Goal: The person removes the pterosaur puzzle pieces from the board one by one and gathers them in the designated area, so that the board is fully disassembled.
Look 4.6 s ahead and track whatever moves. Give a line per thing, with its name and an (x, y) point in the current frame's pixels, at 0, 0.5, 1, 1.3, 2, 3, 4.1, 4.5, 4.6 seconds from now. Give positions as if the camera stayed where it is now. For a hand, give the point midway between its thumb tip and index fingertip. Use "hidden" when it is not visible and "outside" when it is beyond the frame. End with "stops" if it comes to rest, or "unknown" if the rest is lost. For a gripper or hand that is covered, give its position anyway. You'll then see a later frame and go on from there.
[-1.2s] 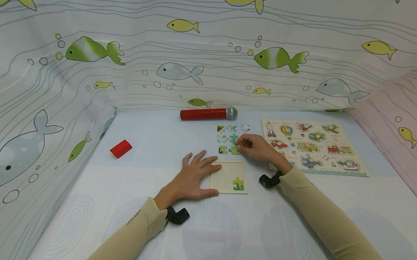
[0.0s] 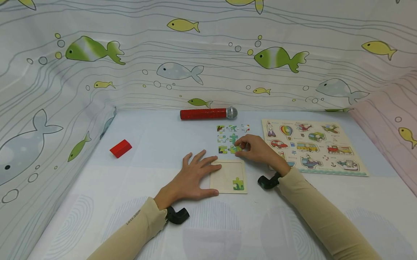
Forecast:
right hand: (232, 151) (232, 151) (224, 149) (219, 151) (223, 149) (232, 190) stops

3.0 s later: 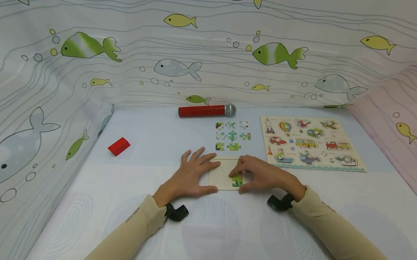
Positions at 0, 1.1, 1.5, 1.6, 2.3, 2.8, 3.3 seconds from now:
green jigsaw corner piece: (237, 181) (237, 181) (237, 181) (237, 181) (246, 153) (248, 147) hidden
right hand: (231, 187) (231, 187) (231, 187) (231, 186) (240, 156) (241, 150) unknown

